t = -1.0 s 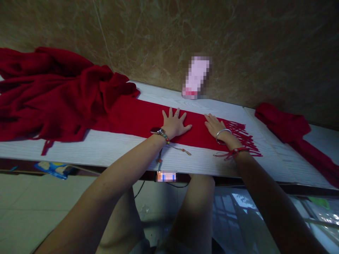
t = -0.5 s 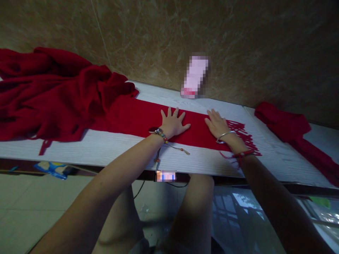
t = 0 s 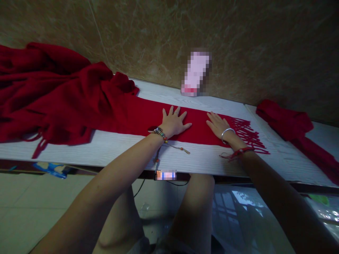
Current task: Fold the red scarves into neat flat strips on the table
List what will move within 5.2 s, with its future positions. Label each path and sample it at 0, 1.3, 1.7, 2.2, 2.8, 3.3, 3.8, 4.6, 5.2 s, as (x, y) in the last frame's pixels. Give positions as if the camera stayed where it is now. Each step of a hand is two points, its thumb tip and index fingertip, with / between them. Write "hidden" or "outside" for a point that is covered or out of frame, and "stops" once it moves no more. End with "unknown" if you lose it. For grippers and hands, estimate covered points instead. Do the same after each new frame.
red fringed scarf: (154, 117) (153, 117) (153, 117) (153, 116) (151, 117) (152, 117) (151, 116) (160, 121) (164, 122)
right hand: (206, 121)/(205, 114) (217, 131)/(212, 124) (241, 132)/(238, 126) (189, 117)/(187, 109) (231, 116)/(229, 115) (193, 116)/(191, 110) (193, 117)/(191, 110) (194, 117)/(193, 110) (179, 125)/(174, 116)

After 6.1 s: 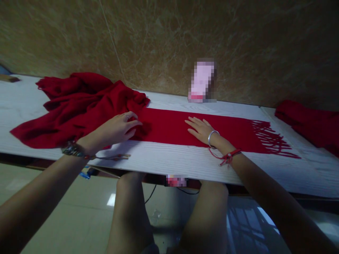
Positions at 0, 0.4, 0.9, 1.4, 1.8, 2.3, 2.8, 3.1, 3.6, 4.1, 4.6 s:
red fringed scarf: (165, 127) (165, 126) (165, 127) (172, 129) (173, 128) (172, 129) (173, 128) (173, 128) (173, 128) (176, 131) (181, 133)
left hand: (134, 128)/(140, 125) (121, 125)/(126, 127) (120, 136)/(128, 135) (171, 118)/(169, 111) unknown
right hand: (187, 130)/(182, 122) (187, 129)/(182, 122) (187, 130)/(182, 122) (186, 130)/(182, 122) (187, 129)/(183, 119) (193, 130)/(189, 122) (208, 122)/(208, 114) (188, 134)/(187, 124) (250, 136)/(247, 128) (214, 146)/(209, 144) (215, 143)/(211, 145)

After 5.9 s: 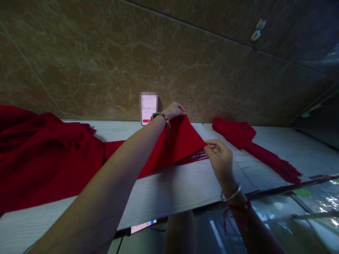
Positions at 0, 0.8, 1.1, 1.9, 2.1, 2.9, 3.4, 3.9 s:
red fringed scarf: (156, 154) (147, 151) (140, 155) (135, 159) (135, 159) (132, 153) (128, 156) (127, 155)
left hand: (182, 114)/(184, 113) (181, 137)/(179, 130) (179, 141)/(176, 134) (171, 141)/(167, 134) (171, 141)/(167, 134) (164, 135)/(164, 132) (171, 149)/(172, 141) (172, 149)/(170, 140)
right hand: (204, 146)/(202, 144) (203, 158)/(192, 152) (205, 151)/(195, 146) (178, 141)/(175, 135) (184, 140)/(181, 135) (185, 139)/(182, 134) (188, 138)/(185, 133) (175, 143)/(172, 137)

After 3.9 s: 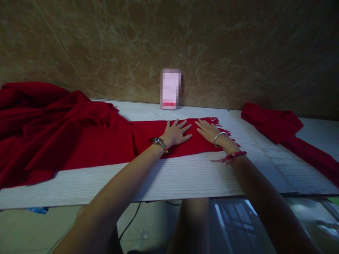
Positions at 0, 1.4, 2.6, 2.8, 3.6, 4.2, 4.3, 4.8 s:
red fringed scarf: (147, 136) (144, 139) (152, 140) (151, 140) (145, 142) (145, 143) (144, 143) (142, 144)
left hand: (192, 135)/(191, 125) (187, 134)/(184, 125) (188, 138)/(187, 129) (188, 137)/(187, 130) (124, 123)/(129, 114) (126, 126)/(131, 121) (127, 128)/(132, 120) (130, 131)/(139, 125)
right hand: (195, 129)/(192, 123) (205, 123)/(203, 115) (229, 133)/(224, 127) (228, 133)/(225, 127) (154, 138)/(153, 130) (157, 138)/(155, 138) (157, 136)/(154, 137) (148, 143)/(140, 140)

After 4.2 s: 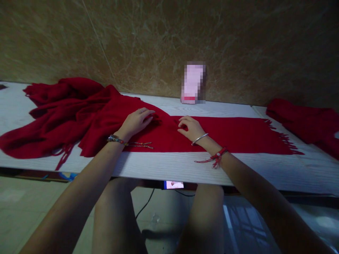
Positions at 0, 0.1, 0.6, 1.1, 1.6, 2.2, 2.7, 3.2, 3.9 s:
left hand: (152, 117)/(155, 113) (153, 118)/(156, 112) (155, 122)/(162, 117) (147, 119)/(154, 117) (134, 129)/(137, 130) (128, 144)/(130, 146) (144, 145)/(150, 145) (142, 140)/(146, 142) (151, 154)/(156, 150)
right hand: (178, 130)/(177, 129) (178, 128)/(176, 128) (172, 134)/(164, 130) (175, 138)/(168, 131) (176, 136)/(172, 136) (173, 147)/(170, 150) (173, 149)/(169, 152) (175, 143)/(166, 146) (174, 152)/(169, 156)

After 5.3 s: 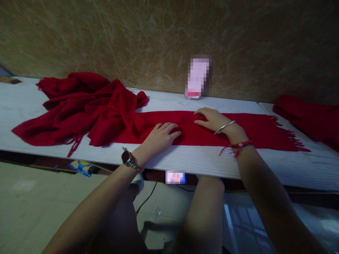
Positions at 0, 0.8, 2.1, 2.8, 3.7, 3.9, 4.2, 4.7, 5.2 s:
red fringed scarf: (172, 123) (173, 127) (168, 127) (169, 127) (168, 128) (168, 127) (168, 127) (171, 128) (166, 128)
left hand: (173, 137)/(179, 133) (174, 138)/(172, 126) (153, 118)/(157, 117) (154, 119)/(155, 115) (151, 111)/(152, 114) (153, 107)/(155, 108) (161, 112)/(162, 108) (165, 119)/(168, 115) (146, 124)/(143, 117)
right hand: (195, 123)/(192, 117) (207, 117)/(206, 111) (175, 141)/(166, 134) stops

